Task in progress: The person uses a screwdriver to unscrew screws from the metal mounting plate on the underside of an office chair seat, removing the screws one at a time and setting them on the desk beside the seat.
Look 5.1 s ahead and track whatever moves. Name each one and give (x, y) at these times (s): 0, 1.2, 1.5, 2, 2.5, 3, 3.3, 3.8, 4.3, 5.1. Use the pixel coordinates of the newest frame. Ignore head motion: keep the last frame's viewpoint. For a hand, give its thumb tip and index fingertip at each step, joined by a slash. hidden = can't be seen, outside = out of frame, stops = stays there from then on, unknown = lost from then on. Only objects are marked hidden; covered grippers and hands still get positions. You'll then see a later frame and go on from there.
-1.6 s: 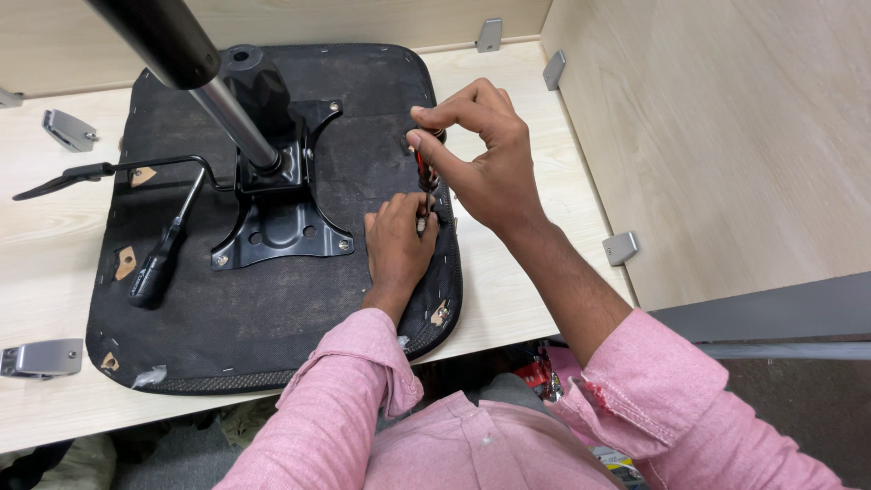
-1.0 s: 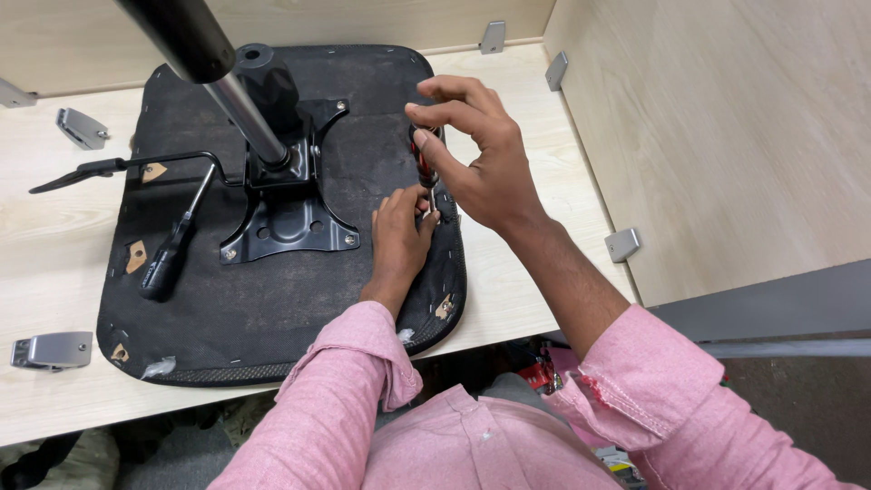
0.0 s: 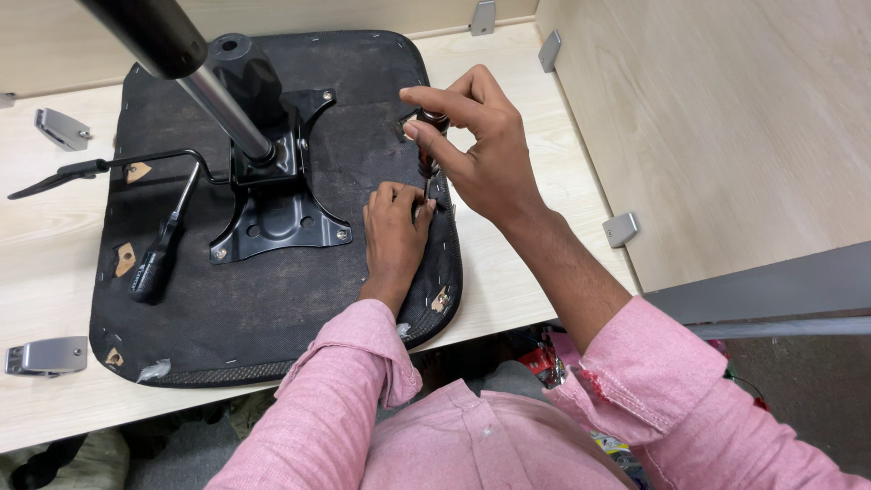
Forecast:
right hand: (410, 125)/(403, 90) (425, 115)/(405, 80) (411, 123)/(408, 94) (400, 129)/(405, 113) (409, 119)/(413, 109) (414, 120)/(421, 99) (406, 117)/(409, 104) (405, 128)/(406, 104) (401, 153)/(384, 108) (393, 144)/(384, 106)

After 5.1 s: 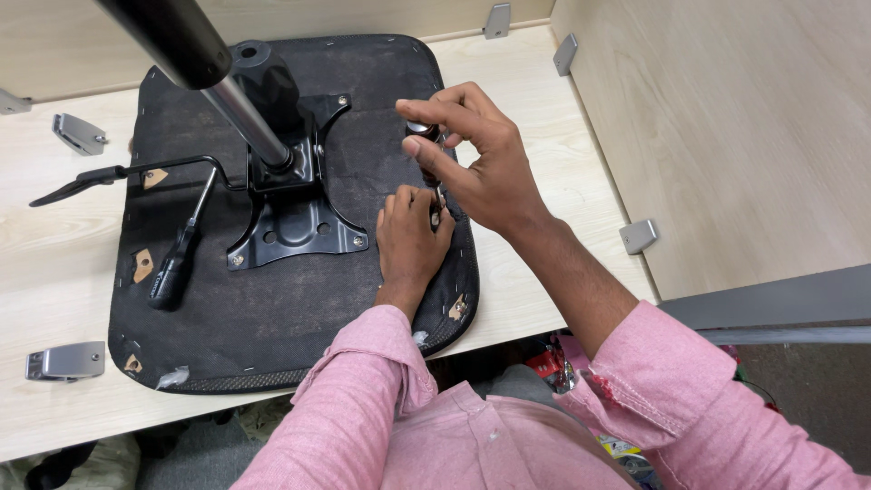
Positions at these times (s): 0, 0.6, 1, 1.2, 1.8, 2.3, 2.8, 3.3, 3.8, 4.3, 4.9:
red and black screwdriver: (429, 163) (445, 156) (434, 163) (434, 152) (427, 152) (426, 152) (426, 149) (436, 147) stops
right hand: (410, 147)/(402, 110) (442, 138)/(433, 92) (418, 143)/(408, 111) (436, 130)/(415, 95) (424, 135)/(402, 88) (420, 132)/(409, 93) (424, 121)/(403, 90) (445, 116)/(418, 88) (437, 115)/(427, 103) (438, 119)/(442, 120) (424, 125)/(427, 113)

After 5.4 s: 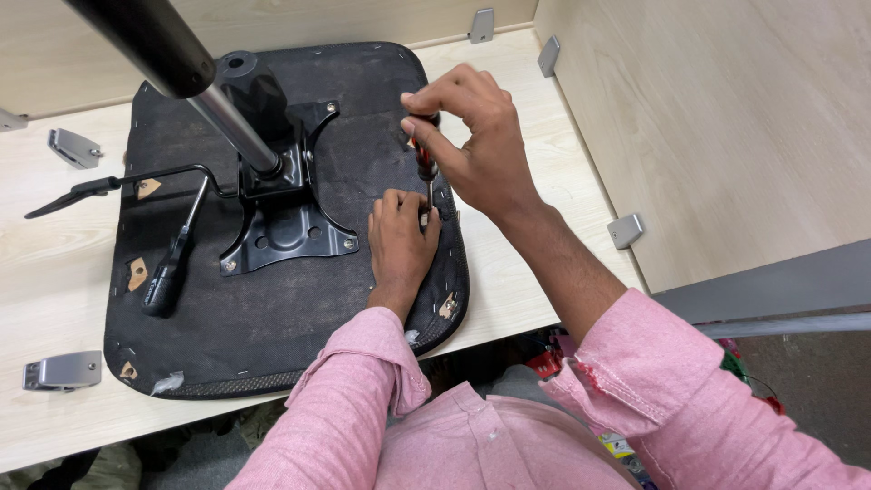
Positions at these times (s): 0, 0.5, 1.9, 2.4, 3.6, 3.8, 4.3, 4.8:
red and black screwdriver: (425, 155) (437, 157) (523, 150) (535, 133) (542, 120) (548, 118) (531, 138) (503, 156)
silver screw: hidden hidden (466, 184) hidden (407, 116) (406, 117) (415, 118) hidden
left hand: (435, 212)/(424, 207) (433, 214)/(424, 208) (447, 197)/(427, 179) (469, 179)/(471, 154) (404, 118)/(399, 107) (403, 119)/(396, 107) (412, 121)/(410, 109) (427, 119)/(422, 106)
right hand: (406, 121)/(407, 110) (428, 131)/(427, 107) (565, 126)/(562, 124) (568, 146)/(567, 147) (582, 136)/(579, 136) (589, 136)/(587, 134) (571, 153)/(570, 151) (543, 171)/(543, 169)

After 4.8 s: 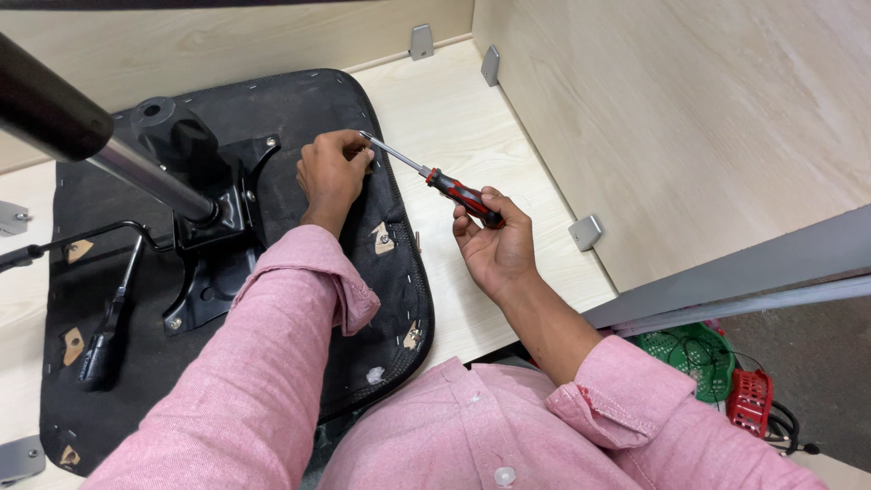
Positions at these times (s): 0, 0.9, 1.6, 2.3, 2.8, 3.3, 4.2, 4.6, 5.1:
red and black screwdriver: (444, 184) (404, 128) (356, 141) (276, 144) (246, 122) (311, 73) (375, 5) (379, 5) (383, 65)
silver screw: hidden hidden hidden (356, 166) (357, 166) (364, 166) (376, 165) (375, 165) (376, 149)
black star-shaped chair base: (136, 4) (136, 4) (136, 4) outside outside outside outside outside outside
left hand: (369, 152)/(364, 140) (359, 161)/(359, 147) (355, 161)/(363, 143) (366, 171)/(354, 146) (365, 168)/(358, 153) (364, 168)/(359, 150) (384, 167)/(376, 164) (383, 166)/(375, 161) (378, 162)/(371, 155)
right hand: (484, 195)/(485, 192) (435, 104)/(456, 94) (375, 98)/(376, 63) (193, 35)/(276, 90) (232, 65)/(276, 75) outside/(333, 45) outside outside (369, 44)/(368, 6)

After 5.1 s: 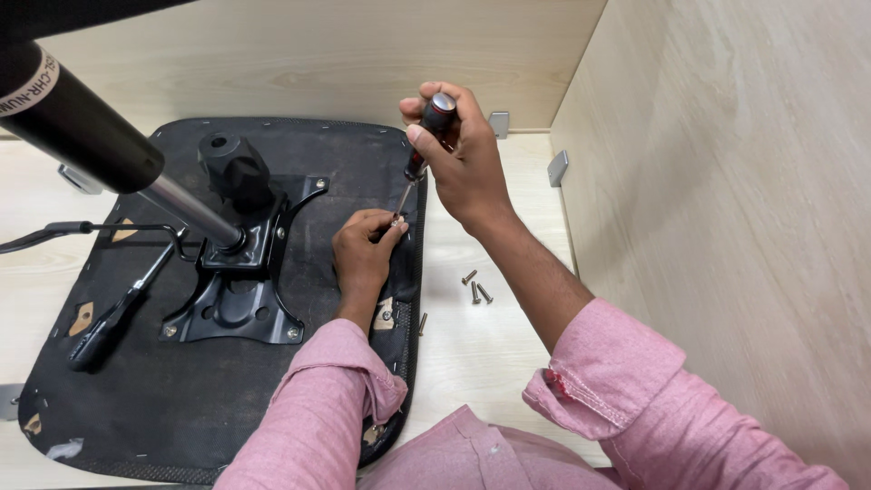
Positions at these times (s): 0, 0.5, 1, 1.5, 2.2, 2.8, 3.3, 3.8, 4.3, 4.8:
red and black screwdriver: (423, 150) (427, 161) (410, 169) (418, 168) (386, 152) (386, 149) (375, 145) (372, 155) (388, 162) (353, 158)
left hand: (401, 226)/(397, 217) (405, 222)/(400, 218) (407, 222)/(401, 218) (406, 222)/(399, 217) (400, 224)/(398, 219) (405, 223)/(393, 210) (402, 225)/(393, 225) (399, 225)/(389, 230) (400, 221)/(395, 212) (389, 218)/(382, 228)
right hand: (414, 129)/(423, 92) (417, 138)/(433, 111) (394, 159)/(404, 126) (402, 154)/(413, 123) (381, 162)/(355, 105) (377, 154)/(365, 93) (356, 146)/(348, 100) (352, 157)/(341, 102) (357, 163)/(354, 140) (352, 165)/(326, 111)

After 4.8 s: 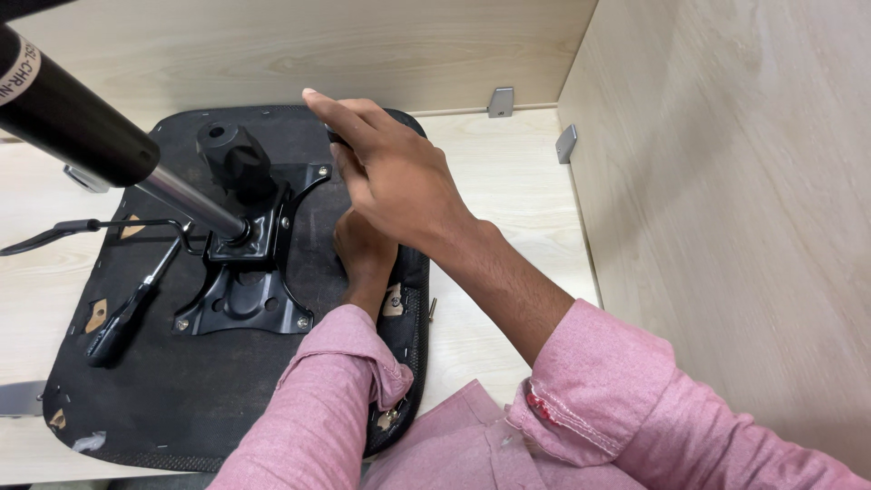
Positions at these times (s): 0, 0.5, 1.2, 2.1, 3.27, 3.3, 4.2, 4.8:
red and black screwdriver: (342, 143) (337, 150) (353, 138) (329, 151) (347, 154) (347, 154) (359, 129) (324, 136)
left hand: (389, 204)/(382, 214) (385, 204)/(379, 217) (403, 207)/(389, 206) (390, 202)/(378, 205) (352, 167)/(374, 141) (346, 166)/(376, 138) (407, 200)/(393, 211) (393, 201)/(387, 223)
right hand: (342, 150)/(310, 95) (327, 151)/(298, 103) (335, 139)/(320, 95) (323, 157)/(290, 107) (323, 163)/(300, 112) (323, 162)/(301, 110) (334, 131)/(321, 76) (314, 140)/(293, 90)

